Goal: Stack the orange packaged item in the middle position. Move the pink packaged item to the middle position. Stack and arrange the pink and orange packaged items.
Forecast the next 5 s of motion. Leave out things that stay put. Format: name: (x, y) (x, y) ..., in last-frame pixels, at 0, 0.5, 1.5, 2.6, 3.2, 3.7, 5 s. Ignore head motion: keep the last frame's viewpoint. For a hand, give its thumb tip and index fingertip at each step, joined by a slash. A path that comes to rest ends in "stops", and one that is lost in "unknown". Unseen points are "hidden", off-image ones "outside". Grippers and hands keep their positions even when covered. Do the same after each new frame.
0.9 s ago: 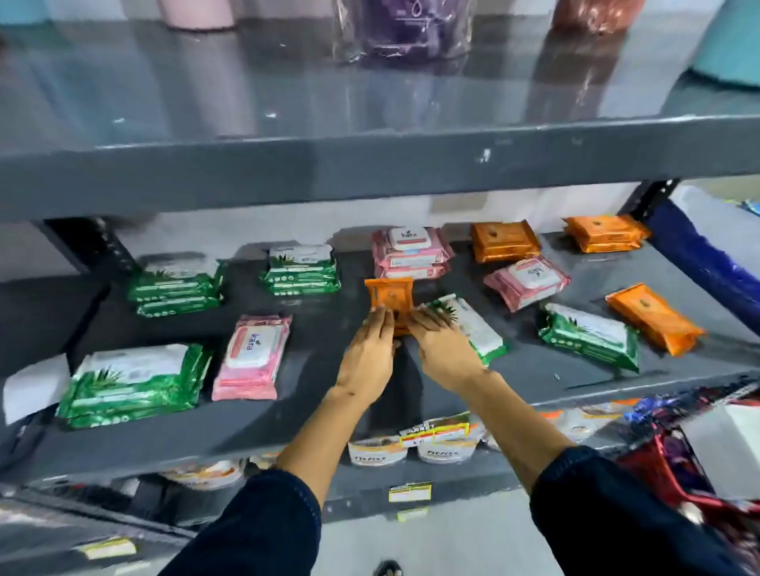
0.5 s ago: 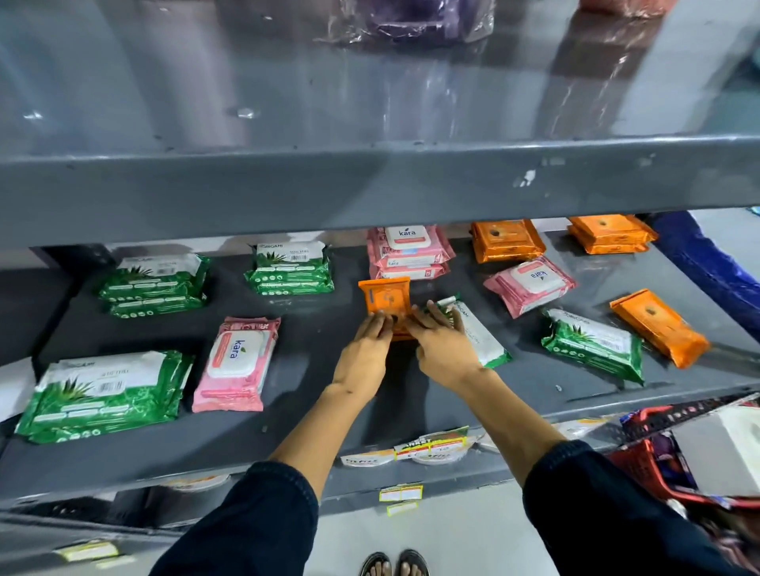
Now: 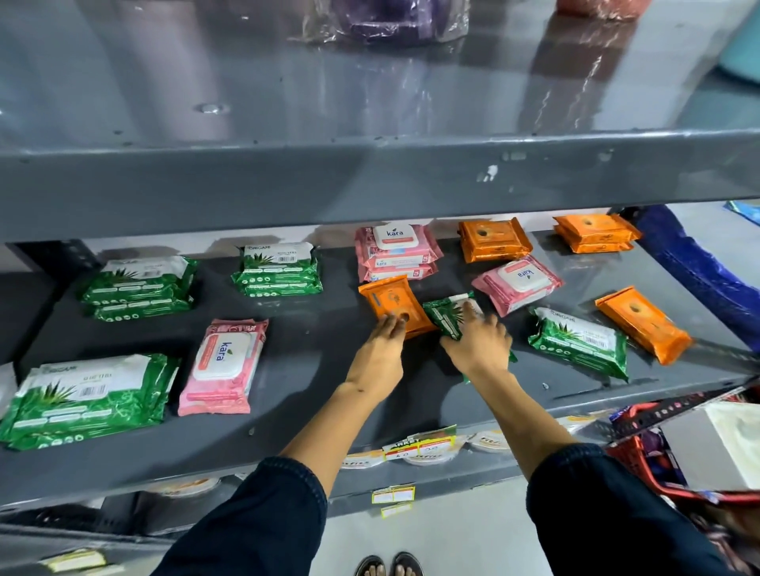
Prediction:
orange wipes pack: (397, 306) (408, 310) (408, 310) (404, 314) (465, 312) (490, 320) (488, 323)
green and white aloe wipes pack: (465, 325) (375, 322) (336, 366) (340, 367) (340, 367) (340, 367) (291, 371)
pink Kara wipes pack: (223, 366) (223, 366) (241, 360) (289, 321) (423, 336) (444, 350) (410, 350)
left hand: (393, 345)/(401, 311) (319, 356)/(312, 320) (229, 393)/(283, 334) (287, 360)/(296, 278) (427, 367)/(430, 303) (452, 377)/(450, 323) (332, 399)/(329, 329)
right hand: (443, 338)/(471, 303) (378, 349)/(373, 293) (341, 390)/(321, 331) (406, 313)/(410, 302) (464, 324)/(477, 303) (492, 338)/(515, 316) (420, 371)/(410, 323)

